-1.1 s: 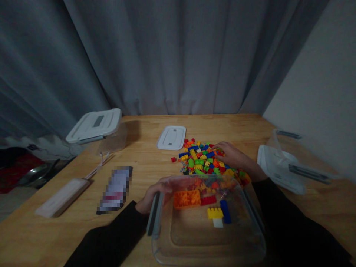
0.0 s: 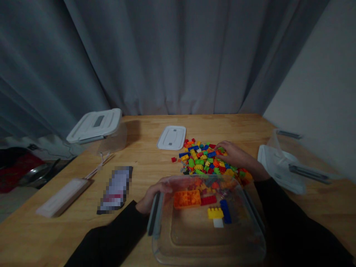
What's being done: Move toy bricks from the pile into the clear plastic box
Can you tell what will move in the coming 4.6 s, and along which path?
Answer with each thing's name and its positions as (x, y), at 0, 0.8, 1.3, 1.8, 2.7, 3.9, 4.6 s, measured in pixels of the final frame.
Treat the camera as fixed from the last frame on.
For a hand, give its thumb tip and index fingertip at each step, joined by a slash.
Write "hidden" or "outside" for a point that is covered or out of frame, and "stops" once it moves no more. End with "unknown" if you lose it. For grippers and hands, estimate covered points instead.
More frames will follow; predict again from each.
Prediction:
blue toy brick: (211, 154) (213, 153) (210, 155) (207, 165) (209, 201) stops
right hand: (217, 155)/(214, 151) (218, 154)/(214, 149) (216, 156)/(212, 151) (214, 167)/(207, 160) (213, 199)/(207, 201) (215, 200)/(212, 205) (214, 199)/(212, 204)

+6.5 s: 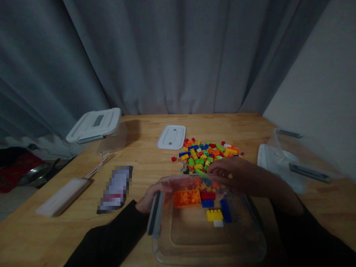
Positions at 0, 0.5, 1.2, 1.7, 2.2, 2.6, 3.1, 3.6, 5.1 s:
right hand: (213, 176)/(211, 179) (224, 149)/(221, 150) (223, 153)/(222, 153) (233, 149)/(231, 139) (234, 148)/(231, 142) (232, 150)/(228, 144) (233, 150)/(228, 148) (233, 150)/(229, 147) (231, 145)/(229, 144)

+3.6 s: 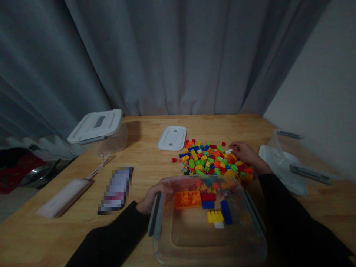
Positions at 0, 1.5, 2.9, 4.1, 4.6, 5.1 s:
small white toy brick: (229, 151) (229, 146) (195, 225) (182, 213) stops
right hand: (234, 151)/(229, 148) (231, 147)/(230, 146) (204, 223)/(207, 228) (200, 212)/(191, 213) (245, 152)/(243, 150) (242, 155)/(240, 156)

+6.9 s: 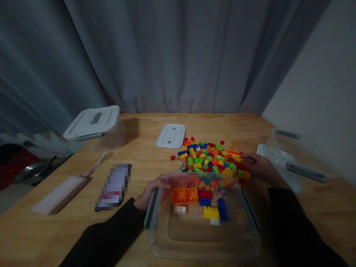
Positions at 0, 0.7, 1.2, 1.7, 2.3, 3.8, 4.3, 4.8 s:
long yellow toy brick: (236, 157) (236, 156) (238, 158) (230, 157) (198, 220) hidden (188, 208) (188, 208)
right hand: (242, 161)/(241, 159) (243, 159)/(243, 156) (243, 155)/(245, 154) (235, 154)/(235, 150) (193, 220)/(193, 215) unknown

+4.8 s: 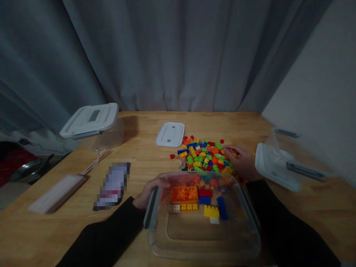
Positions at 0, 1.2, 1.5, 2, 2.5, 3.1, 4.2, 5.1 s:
small orange toy brick: hidden hidden hidden (219, 148) (207, 165) (200, 210) stops
right hand: (226, 150)/(224, 149) (220, 152)/(219, 152) (217, 151)/(217, 152) (217, 150)/(217, 152) (214, 169)/(211, 169) (206, 209)/(207, 213) (208, 210)/(209, 212) (208, 219)/(203, 220)

